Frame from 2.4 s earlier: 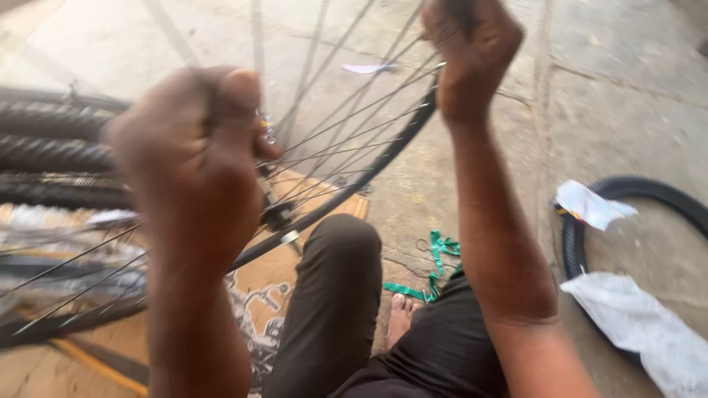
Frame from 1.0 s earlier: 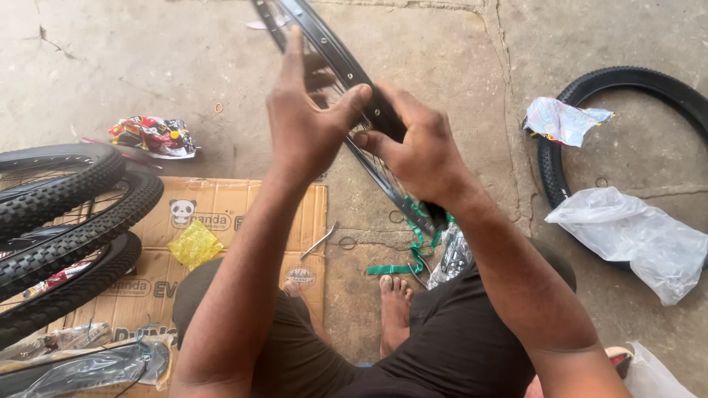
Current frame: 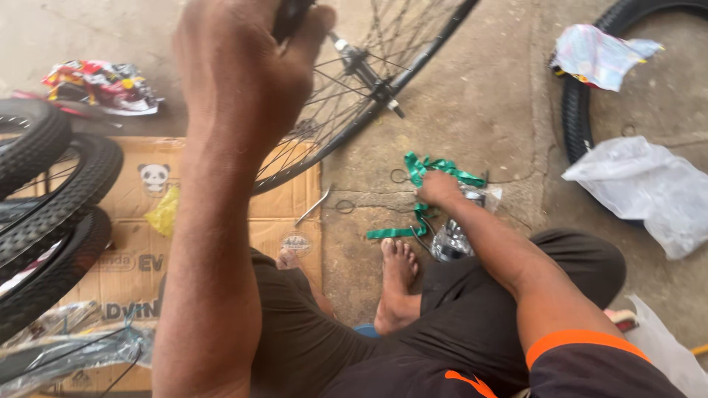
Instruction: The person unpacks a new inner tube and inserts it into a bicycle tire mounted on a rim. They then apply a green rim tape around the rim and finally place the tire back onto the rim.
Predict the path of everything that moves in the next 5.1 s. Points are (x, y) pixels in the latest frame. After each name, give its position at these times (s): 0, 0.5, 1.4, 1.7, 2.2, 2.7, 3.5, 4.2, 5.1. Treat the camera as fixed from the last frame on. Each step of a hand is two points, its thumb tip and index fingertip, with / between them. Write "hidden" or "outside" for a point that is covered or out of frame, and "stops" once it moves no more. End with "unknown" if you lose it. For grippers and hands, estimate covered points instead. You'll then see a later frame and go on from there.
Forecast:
black spoked bicycle wheel: (360, 69) (371, 94) (364, 120) (359, 126) (375, 80) (368, 146) (389, 131) (353, 130) (317, 126)
green rim tape: (426, 182) (378, 181) (389, 386) hidden hidden hidden hidden hidden (417, 130)
left hand: (317, 13)/(306, 11) (334, 55)/(312, 20) (292, 75)/(265, 54) (321, 73)/(292, 63) (260, 93)/outside (332, 146)/(343, 95) (399, 140)/(397, 48) (330, 9)/(313, 10) outside
right hand: (416, 191)/(424, 183) (364, 197)/(359, 183) (409, 252)/(408, 257) (471, 121)/(519, 111) (511, 15)/outside (622, 102)/(598, 82) (475, 96)/(482, 66) (440, 52)/(448, 42) (587, 148)/(588, 132)

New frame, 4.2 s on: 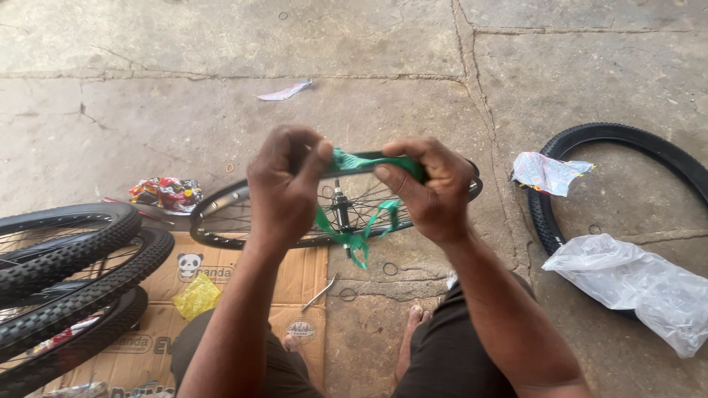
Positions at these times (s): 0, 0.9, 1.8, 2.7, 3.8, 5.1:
black spoked bicycle wheel: (338, 201) (320, 201) (319, 204) (339, 204) (346, 201) (351, 198)
left hand: (328, 147)/(320, 148) (277, 132)/(281, 134) (316, 187)/(308, 183) (308, 165)/(304, 169) (273, 170)/(284, 148) (322, 175)/(301, 163)
right hand: (381, 164)/(384, 160) (535, 236)/(536, 226) (381, 166)/(375, 162) (395, 167)/(384, 164) (404, 153)/(402, 146) (416, 172)/(408, 179)

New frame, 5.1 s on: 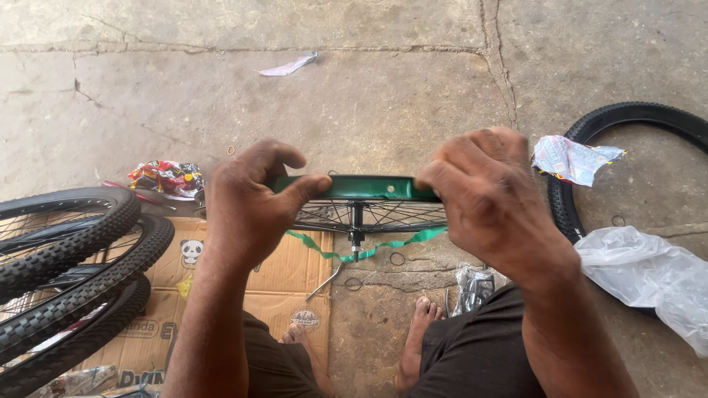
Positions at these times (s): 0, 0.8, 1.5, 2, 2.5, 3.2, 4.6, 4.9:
black spoked bicycle wheel: (356, 208) (353, 208) (391, 191) (415, 191) (409, 179) (427, 161) (340, 242) (350, 239)
green rim tape: (363, 197) (335, 179) (385, 148) (404, 140) (396, 118) (420, 86) (326, 155) (350, 198)
left hand: (323, 181)/(300, 167) (274, 151)/(248, 189) (278, 151)/(268, 189) (271, 171)/(280, 200) (261, 177)/(270, 197) (301, 199)/(309, 201) (304, 195)/(314, 178) (340, 332)/(352, 298)
right hand: (430, 179)/(421, 187) (424, 145)/(426, 170) (526, 99)/(530, 127) (586, 121)/(590, 140) (549, 146)/(559, 139) (554, 148)/(566, 137) (343, 296)/(333, 288) (352, 289)/(342, 284)

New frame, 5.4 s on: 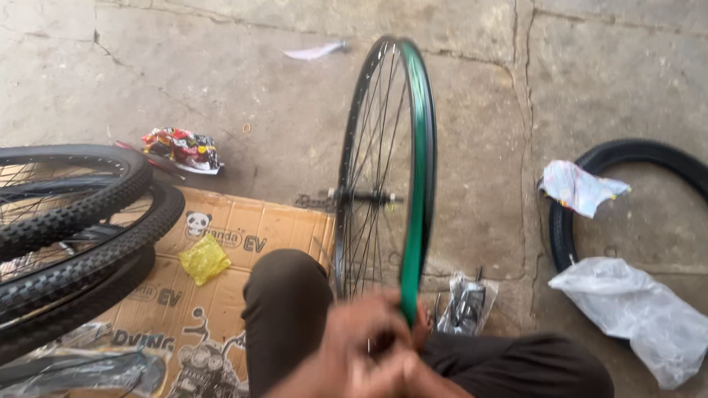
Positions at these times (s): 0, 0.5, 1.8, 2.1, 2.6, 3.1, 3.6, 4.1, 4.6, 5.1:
black spoked bicycle wheel: (382, 193) (411, 162) (384, 136) (378, 136) (369, 137) (362, 135) (364, 140) (363, 136) (372, 138) (373, 142)
green rim tape: (419, 188) (428, 152) (390, 153) (380, 147) (375, 168) (377, 175) (377, 179) (362, 152) (376, 159) (377, 165)
left hand: (407, 343)/(401, 338) (421, 242)/(415, 240) (387, 93)/(401, 83) (369, 65)/(370, 59) (349, 64)/(364, 70) (379, 71)/(350, 49) (376, 88)/(362, 61) (345, 63)/(340, 49) (363, 70)/(360, 53) (389, 85)/(360, 64)
right hand: (357, 277)/(346, 273) (378, 267)/(369, 276) (400, 204)/(392, 220) (398, 205)/(390, 222) (387, 203)/(386, 223) (389, 201)/(389, 222) (388, 207)/(384, 225) (379, 213)/(376, 228) (388, 215)/(375, 234) (397, 219)/(382, 232)

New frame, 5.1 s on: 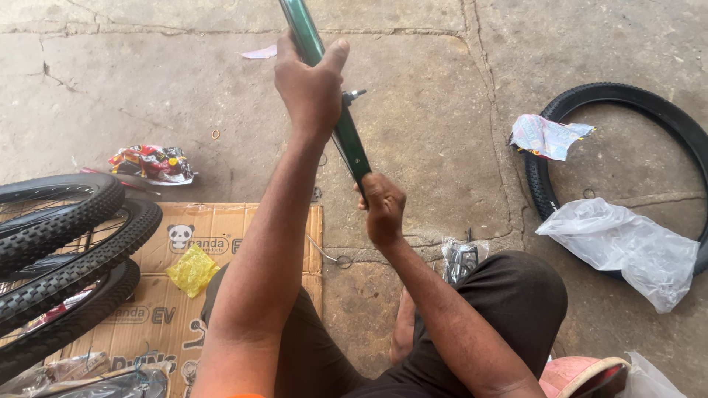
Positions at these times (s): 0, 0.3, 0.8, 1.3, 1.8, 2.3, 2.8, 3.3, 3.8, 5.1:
black spoked bicycle wheel: (334, 105) (337, 106) (341, 106) (338, 107) (338, 107) (340, 108) (355, 107) (405, 128) (372, 142) (373, 142)
green rim tape: (343, 127) (344, 133) (351, 140) (347, 140) (348, 140) (349, 139) (364, 144) (488, 102) hidden hidden
black knobby bicycle tire: (619, 179) (619, 179) (619, 179) (619, 179) (619, 179) (619, 179) (619, 179) (619, 179) (619, 179) (640, 53)
translucent white plastic bag: (619, 247) (619, 247) (619, 247) (619, 247) (619, 247) (619, 247) (619, 247) (619, 247) (619, 247) (640, 144)
left hand: (338, 45)/(308, 31) (340, 59)/(312, 33) (344, 66)/(313, 32) (341, 67)/(312, 38) (340, 68)/(314, 40) (347, 70)/(315, 33) (372, 71)/(337, 27) (433, 150)/(458, 123) (399, 229)/(411, 221) (493, 174)/(487, 99)
right hand: (372, 176)/(361, 194) (365, 183)/(357, 202) (365, 182)/(362, 208) (374, 184)/(357, 196) (374, 179)/(355, 197) (377, 175)/(370, 192) (398, 162)/(389, 173) (470, 137)/(469, 149) (514, 182)/(520, 183) outside

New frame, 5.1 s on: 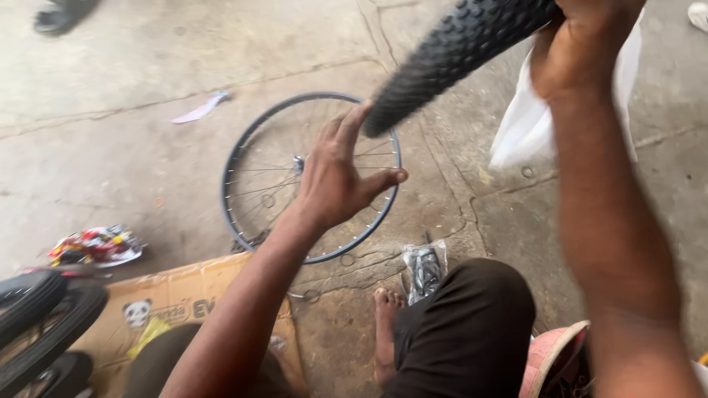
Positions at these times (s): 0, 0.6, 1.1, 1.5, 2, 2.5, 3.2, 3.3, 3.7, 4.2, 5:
black knobby bicycle tire: (476, 44) (324, 143) (289, 172) (292, 174) (311, 169) (314, 174) (306, 165) (307, 167) (309, 174) stops
translucent white plastic bag: (537, 116) (484, 176) stops
left hand: (390, 176)/(358, 112) (246, 172)/(182, 163) (184, 218)/(212, 212) (239, 205)/(223, 223) (243, 223)/(202, 233) (236, 234)/(211, 243) (233, 238)/(202, 242) (233, 238)/(202, 242) (239, 244)/(211, 249) (228, 255)/(204, 261) (259, 267)/(218, 284)
right hand: outside (364, 135)/(353, 125) (328, 270)/(324, 259) (342, 195)/(341, 182) (385, 126)/(402, 108) (387, 141)/(410, 107) (403, 140)/(419, 115) (405, 142)/(420, 118) (404, 150)/(422, 126) (404, 169)/(424, 148) (316, 258)/(312, 255)

